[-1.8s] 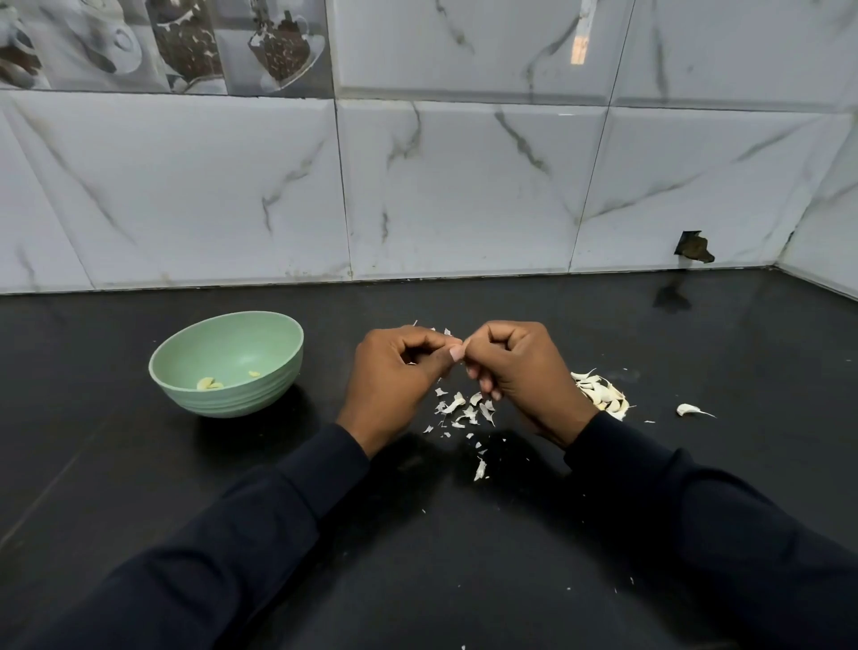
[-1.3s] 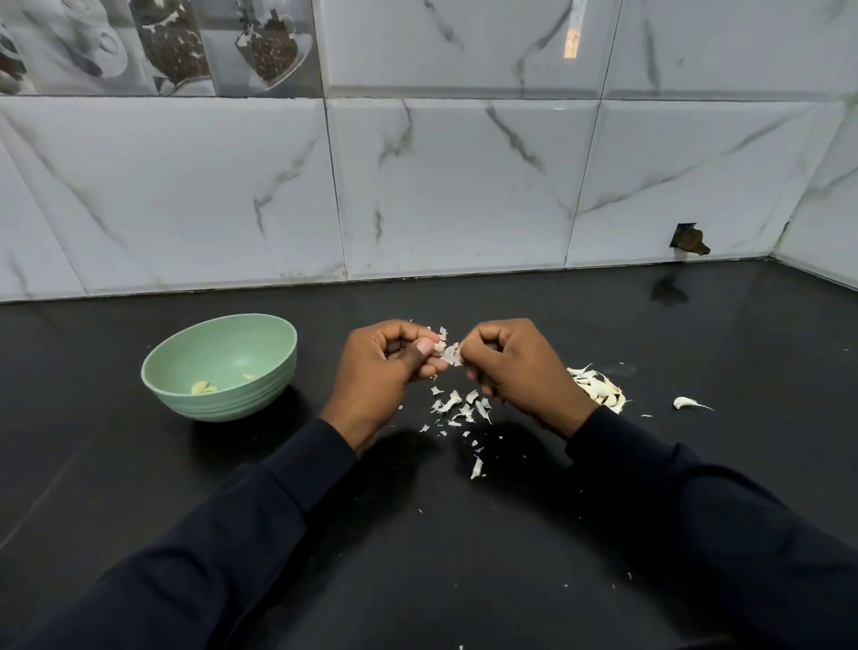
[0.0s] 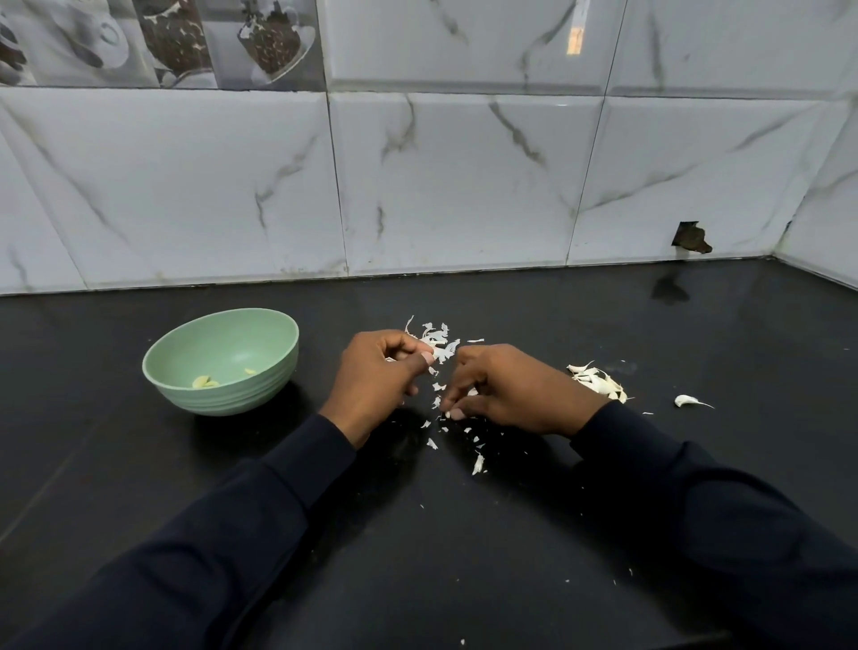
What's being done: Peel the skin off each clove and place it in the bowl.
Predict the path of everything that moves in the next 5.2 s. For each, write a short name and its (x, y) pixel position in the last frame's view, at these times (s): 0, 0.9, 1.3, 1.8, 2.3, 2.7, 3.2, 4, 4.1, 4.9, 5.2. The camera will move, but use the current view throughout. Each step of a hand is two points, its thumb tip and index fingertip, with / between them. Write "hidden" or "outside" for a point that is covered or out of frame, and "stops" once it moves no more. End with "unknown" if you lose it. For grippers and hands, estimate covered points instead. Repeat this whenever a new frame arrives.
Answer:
small garlic clove: (430, 355) (447, 354) (451, 356) (453, 354) (457, 351) (459, 349) (452, 345) (450, 345) (450, 348) (461, 339) (453, 311)
left hand: (428, 355)/(431, 356) (441, 353)/(450, 363) (445, 359)/(449, 358) (448, 354)/(452, 353) (454, 353)/(454, 352) (454, 356)/(456, 344) (451, 350)/(453, 338) (450, 352)/(444, 339) (445, 356)/(441, 343) (435, 352)/(423, 341) (440, 367)/(431, 383)
right hand: (452, 412)/(443, 407) (451, 356)/(457, 355) (451, 353)/(463, 323) (449, 353)/(473, 313) (457, 353)/(479, 314) (459, 351)/(487, 319) (465, 345)/(457, 338) (457, 353)/(454, 341) (454, 354)/(453, 345) (467, 348)/(461, 349) (459, 312)/(447, 324)

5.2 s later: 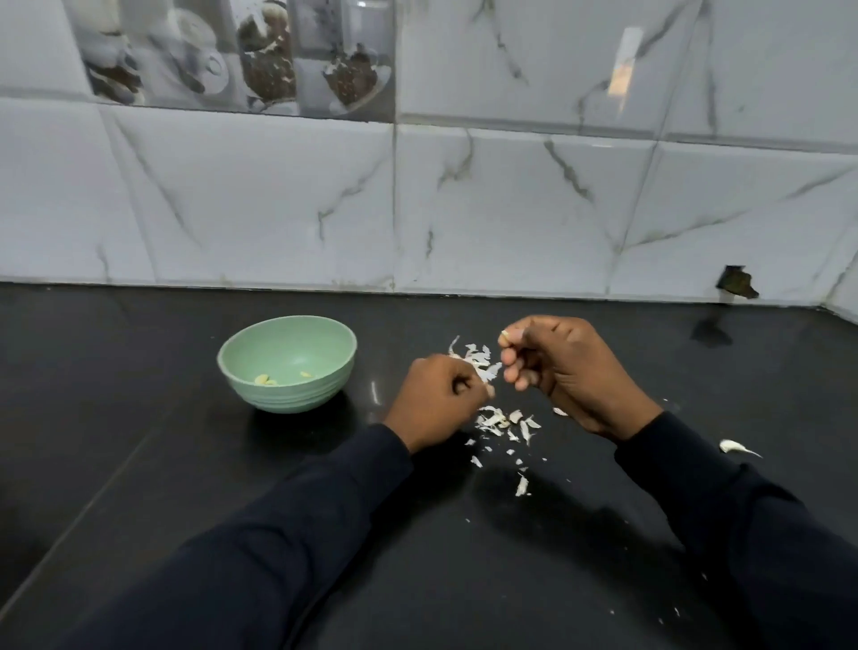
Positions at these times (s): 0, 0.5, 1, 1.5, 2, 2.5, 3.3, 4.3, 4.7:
small garlic clove: (505, 335) (296, 330) hidden hidden hidden hidden hidden hidden hidden
slender garlic clove: hidden hidden hidden (610, 428) (493, 364) (484, 366) (496, 371) (485, 365) (497, 374)
left hand: (486, 387)/(476, 402) (450, 392)/(434, 402) (465, 381)/(460, 391) (482, 389)/(478, 397) (495, 375)/(498, 361) (481, 371)/(484, 369) (487, 374)/(497, 367) (479, 368)/(488, 369) (489, 381)/(494, 373)
right hand: (511, 336)/(499, 347) (306, 331)/(296, 335) (584, 355)/(580, 357) (609, 427)/(613, 430) (507, 371)/(505, 366) (491, 369)/(486, 372) (506, 370)/(508, 387) (506, 391)/(518, 399) (504, 379)/(503, 388)

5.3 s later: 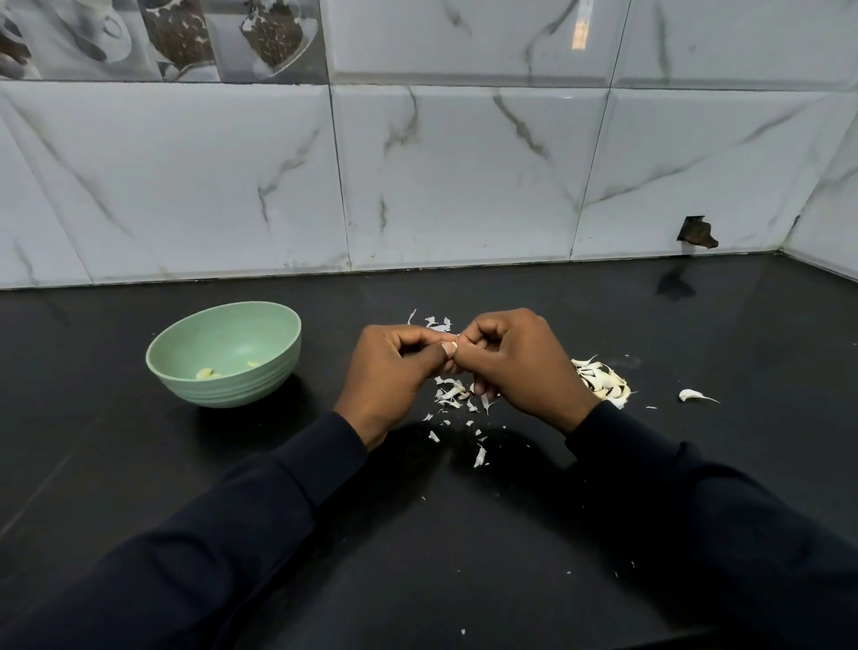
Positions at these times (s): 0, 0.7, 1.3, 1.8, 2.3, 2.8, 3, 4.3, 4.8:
left hand: (448, 350)/(456, 344) (452, 344)/(451, 339) (434, 341)/(443, 329) (440, 349)/(449, 341) (448, 351)/(457, 345) (447, 354)/(459, 343) (450, 355)/(458, 343) (441, 350)/(437, 331) (434, 336)/(417, 328)
right hand: (450, 345)/(461, 362) (456, 340)/(463, 357) (477, 341)/(488, 370) (453, 347)/(452, 358) (456, 347)/(465, 367) (452, 355)/(470, 364) (453, 350)/(472, 359) (472, 342)/(472, 345) (442, 339)/(441, 333)

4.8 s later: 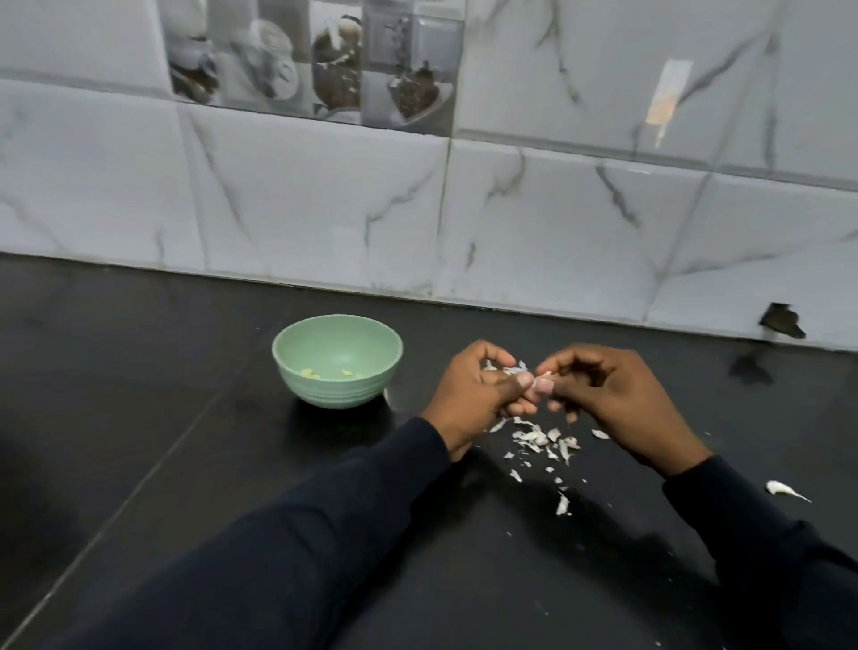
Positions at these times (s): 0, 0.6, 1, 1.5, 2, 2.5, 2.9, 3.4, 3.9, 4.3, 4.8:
plump garlic clove: hidden hidden hidden hidden (648, 450) (584, 405) (546, 396) (540, 391) (544, 398) (541, 392) (545, 403)
left hand: (528, 379)/(512, 368) (496, 393)/(494, 397) (508, 392)/(509, 398) (517, 393)/(512, 400) (519, 389)/(512, 400) (558, 410)/(552, 399) (545, 406)/(541, 389) (533, 399)/(535, 387) (527, 394)/(533, 398) (529, 389)/(530, 393) (534, 400)/(534, 407)
right hand: (541, 384)/(540, 377) (397, 303)/(386, 303) (648, 367)/(628, 368) (674, 459)/(655, 449) (659, 440)/(651, 455) (596, 398)/(580, 388) (543, 387)/(544, 384) (548, 394)/(548, 402) (557, 398)/(564, 415) (553, 395)/(551, 402) (549, 407)/(560, 416)

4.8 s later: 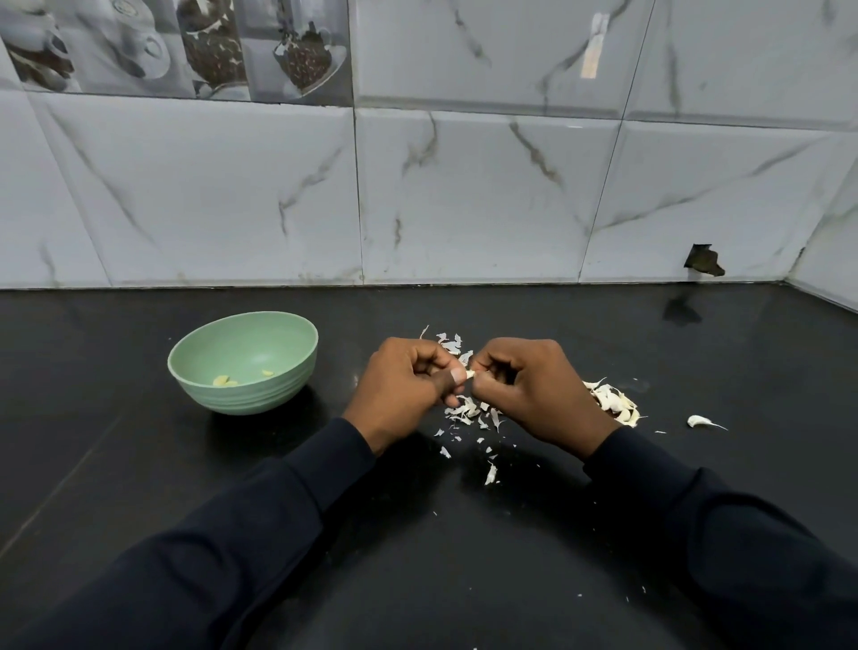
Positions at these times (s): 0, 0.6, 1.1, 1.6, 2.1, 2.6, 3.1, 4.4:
plump garlic clove: (468, 375) (477, 370) (453, 356) (466, 373) (461, 370) (468, 372) (476, 362) (452, 360)
left hand: (459, 373)/(458, 381) (469, 378)/(474, 375) (451, 365)/(456, 362) (459, 372)/(462, 371) (450, 364)/(449, 359) (461, 372)/(468, 364) (459, 377)/(468, 364) (443, 363)/(456, 350)
right hand: (472, 378)/(484, 386) (489, 360)/(492, 380) (488, 360)/(481, 385) (479, 368)/(472, 374) (470, 382)/(475, 385) (468, 375)/(484, 377) (495, 359)/(509, 367) (481, 380)/(495, 399)

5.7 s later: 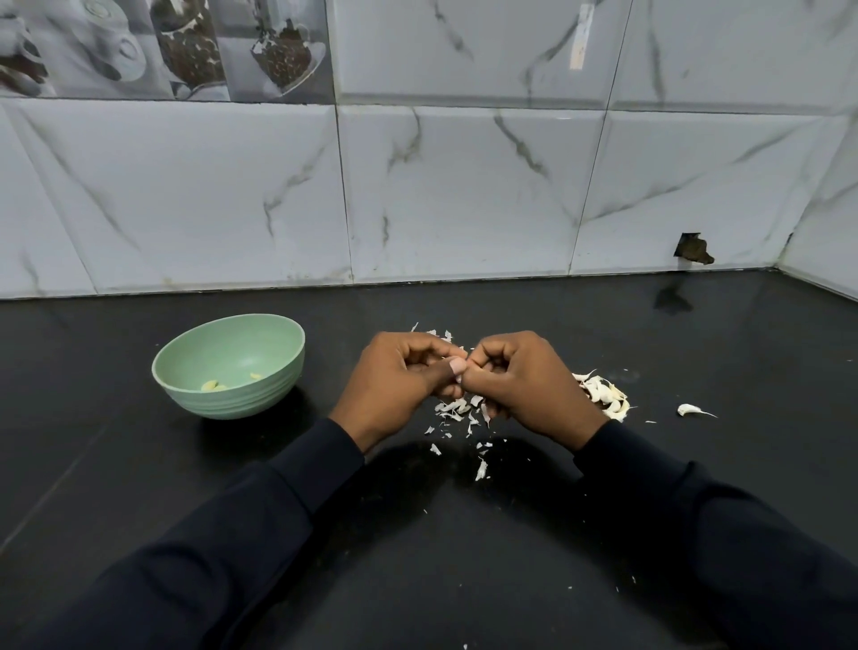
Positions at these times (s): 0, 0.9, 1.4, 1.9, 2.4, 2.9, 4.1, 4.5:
left hand: (455, 365)/(460, 359) (444, 366)/(442, 358) (455, 372)/(448, 369) (450, 360)/(446, 353) (450, 359)/(447, 355) (445, 355)/(442, 350) (456, 363)/(456, 357) (454, 364)/(456, 347)
right hand: (457, 371)/(473, 385) (462, 382)/(483, 392) (459, 372)/(467, 388) (462, 361)/(468, 374) (464, 367)/(470, 376) (456, 363)/(459, 369) (461, 365)/(472, 372) (460, 352)/(480, 362)

